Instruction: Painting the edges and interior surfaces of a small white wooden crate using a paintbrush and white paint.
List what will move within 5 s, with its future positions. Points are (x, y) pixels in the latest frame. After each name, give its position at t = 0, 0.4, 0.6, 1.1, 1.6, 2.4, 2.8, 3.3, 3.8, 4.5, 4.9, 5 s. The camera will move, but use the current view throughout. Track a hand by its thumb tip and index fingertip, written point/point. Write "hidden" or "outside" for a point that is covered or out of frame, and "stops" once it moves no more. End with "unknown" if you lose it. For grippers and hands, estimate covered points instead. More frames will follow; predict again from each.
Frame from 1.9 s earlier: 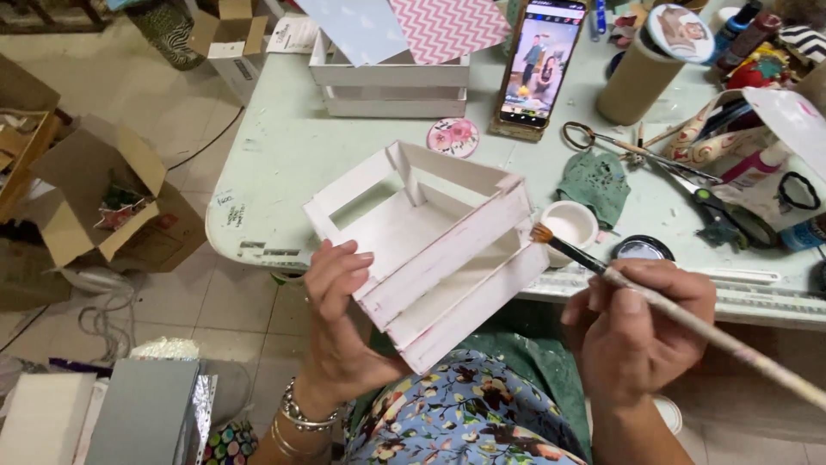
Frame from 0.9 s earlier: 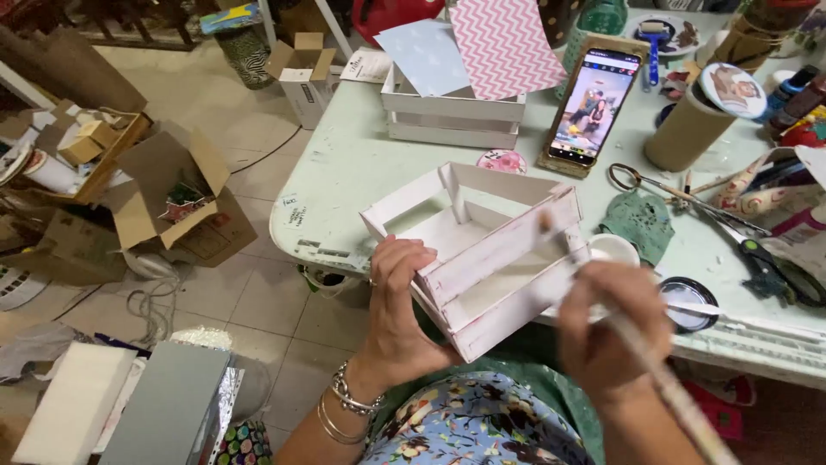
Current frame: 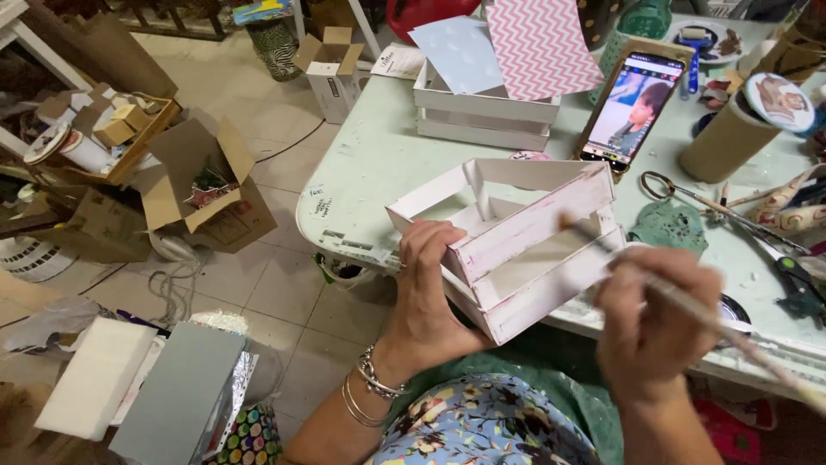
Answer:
small white slatted wooden crate: (508, 245) (506, 244) (506, 245) (512, 250) (519, 251) (526, 243) (525, 242) (523, 241) (522, 245) (507, 255) (494, 260) (492, 266)
long-handled paintbrush: (697, 313) (577, 356) (598, 372) (626, 375) (769, 316) (795, 276) (801, 278) (756, 353) (623, 376) (683, 344) (774, 335) (771, 325)
left hand: (517, 317)/(458, 232) (518, 318)/(458, 234) (517, 321)/(458, 234) (521, 329)/(464, 242) (517, 318)/(462, 239) (510, 312)/(457, 225) (509, 312)/(453, 222) (510, 312)/(456, 223) (524, 322)/(458, 231) (464, 296)/(442, 264) (415, 281)/(422, 278) (415, 285)/(420, 280)
right hand: (631, 266)/(640, 266) (530, 321)/(529, 310) (545, 332)/(538, 330) (546, 330)/(548, 308) (654, 257)/(648, 255) (683, 226)/(689, 221) (687, 220)/(679, 213) (649, 258)/(654, 252) (552, 327)/(553, 309) (661, 367)/(677, 338) (688, 314)/(754, 324) (712, 303)/(753, 315)

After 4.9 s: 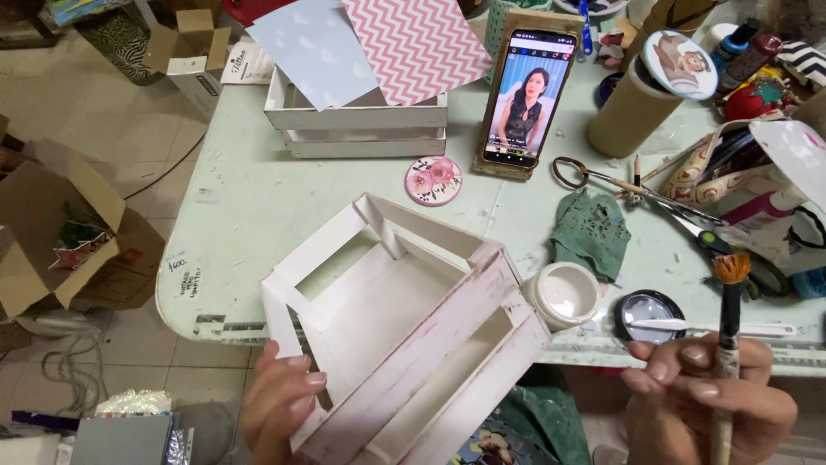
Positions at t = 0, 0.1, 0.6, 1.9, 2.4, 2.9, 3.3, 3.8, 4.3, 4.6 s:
small white slatted wooden crate: (403, 336) (405, 334) (384, 344) (407, 343) (393, 349) (388, 374) (396, 359) (400, 361) (410, 326) (406, 315)
long-handled paintbrush: (725, 400) (723, 395) (730, 375) (695, 408) outside outside outside outside outside (696, 390)
left hand: (302, 402)/(313, 391) (312, 391)/(315, 385) (281, 407)/(287, 389) (384, 437)/(309, 384) (428, 445)/(300, 371) outside/(291, 384) outside/(281, 374) outside/(278, 359) (401, 417)/(265, 332) (399, 414)/(264, 330)
right hand: (628, 367)/(703, 393) (653, 362)/(702, 384) (658, 332)/(666, 322) (621, 321)/(622, 318) outside outside outside outside (519, 459)/(519, 444) (560, 352)/(563, 343)

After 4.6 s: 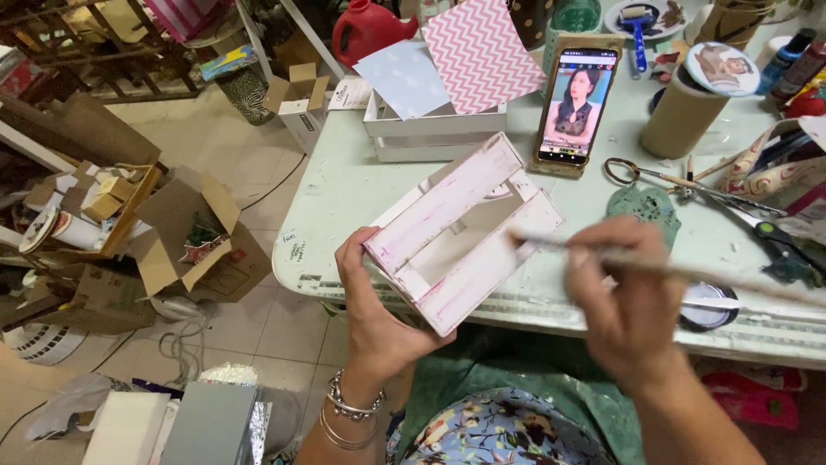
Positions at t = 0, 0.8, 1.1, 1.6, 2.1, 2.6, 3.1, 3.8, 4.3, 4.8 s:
long-handled paintbrush: (678, 273) (788, 238) (709, 252) (705, 302) (664, 299) (715, 220) (708, 276) (726, 293) (677, 363) (643, 346)
right hand: (575, 253)/(578, 248) (668, 236)/(676, 242) (629, 240)/(643, 255) (646, 287)/(659, 281) (560, 286)/(565, 276) (615, 204)/(623, 205) (597, 246)/(606, 241) (595, 269)/(606, 265) (527, 324)/(526, 310) (551, 294)/(557, 292)

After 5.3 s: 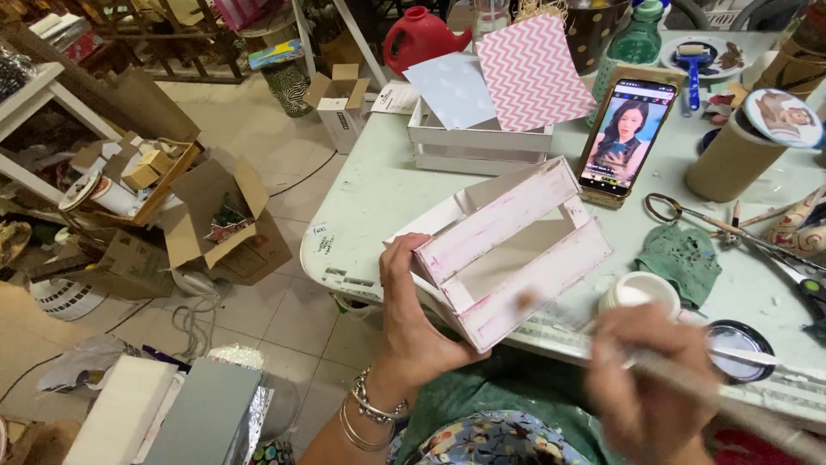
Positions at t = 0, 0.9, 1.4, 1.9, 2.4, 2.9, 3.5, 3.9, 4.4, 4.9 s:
long-handled paintbrush: (684, 384) (674, 408) (610, 442) (740, 435) (822, 205) (813, 189) (815, 216) (803, 239) (751, 249) (654, 298)
left hand: (502, 324)/(419, 237) (499, 328)/(420, 235) (506, 340)/(424, 237) (495, 334)/(430, 239) (489, 337)/(428, 239) (489, 333)/(428, 237) (491, 336)/(426, 237) (495, 337)/(428, 239) (508, 335)/(440, 244) (504, 333)/(433, 242)
right hand: (594, 352)/(610, 336) (590, 364)/(600, 355) (563, 403)/(568, 388) (612, 354)/(622, 346) (694, 210)/(696, 211) (677, 196)/(677, 200) (682, 211)/(688, 214) (670, 221)/(678, 217) (702, 242)/(709, 241) (554, 295)/(557, 287)

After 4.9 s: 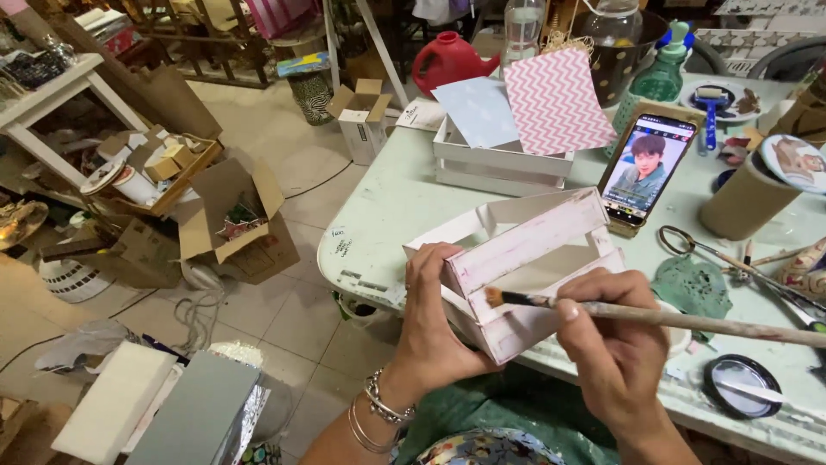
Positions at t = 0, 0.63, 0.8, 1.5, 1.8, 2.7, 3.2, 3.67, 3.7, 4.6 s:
small white slatted wooden crate: (516, 271) (517, 272) (517, 273) (517, 272) (516, 275) (515, 279) (516, 281) (518, 284) (516, 283) (469, 302)
long-handled paintbrush: (665, 318) (667, 329) (661, 351) (664, 377) (654, 373) (653, 349) (705, 321) (734, 373) (740, 358) (757, 456)
left hand: (514, 344)/(455, 249) (512, 343)/(454, 248) (516, 344)/(455, 249) (514, 344)/(452, 249) (514, 345)/(453, 251) (516, 349)/(456, 256) (517, 353)/(457, 257) (515, 349)/(459, 261) (516, 349)/(458, 261) (470, 387)/(473, 391)
right hand: (568, 309)/(571, 301) (566, 306)/(575, 302) (557, 330)/(565, 324) (558, 342)/(569, 336) (557, 323)/(573, 318) (534, 303)/(547, 294) (584, 266)/(597, 264) (593, 313)/(601, 300) (611, 300)/(622, 290) (677, 389)/(682, 384)

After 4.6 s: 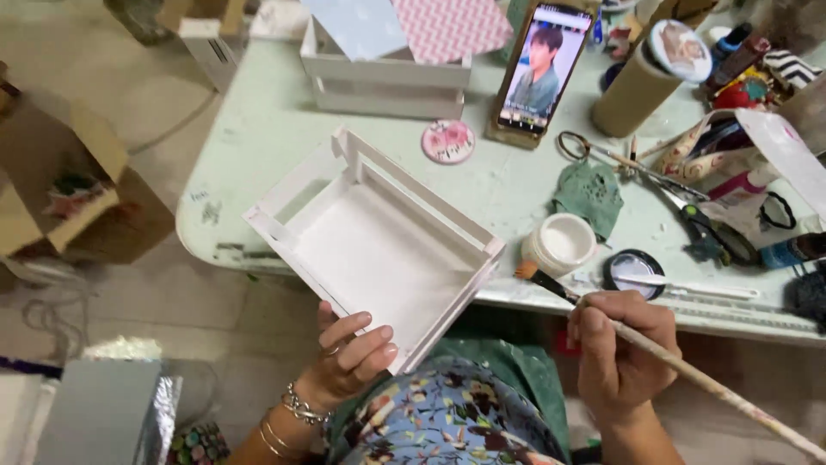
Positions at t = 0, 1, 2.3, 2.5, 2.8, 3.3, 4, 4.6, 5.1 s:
small white slatted wooden crate: (376, 251) (373, 251) (353, 238) (354, 239) (363, 234) (365, 243) (382, 239) (400, 225) (408, 232)
long-handled paintbrush: (671, 360) (631, 302) (588, 353) (570, 344) (573, 345) (697, 312) (646, 280) (687, 301) (619, 281)
left hand: (392, 344)/(396, 350) (358, 306)/(366, 313) (360, 293)/(399, 296) (377, 293)/(397, 296) (396, 287)/(411, 287) (302, 324)/(252, 312) (312, 322)/(268, 287) (362, 331)/(270, 253) (385, 332)/(293, 268)
right hand: (597, 309)/(601, 301) (556, 271)/(560, 272) (519, 324)/(520, 326) (509, 320)/(510, 320) (522, 321)/(526, 320) (618, 264)/(622, 259) (592, 244)/(591, 239) (633, 255)/(638, 250) (533, 227)/(539, 218)

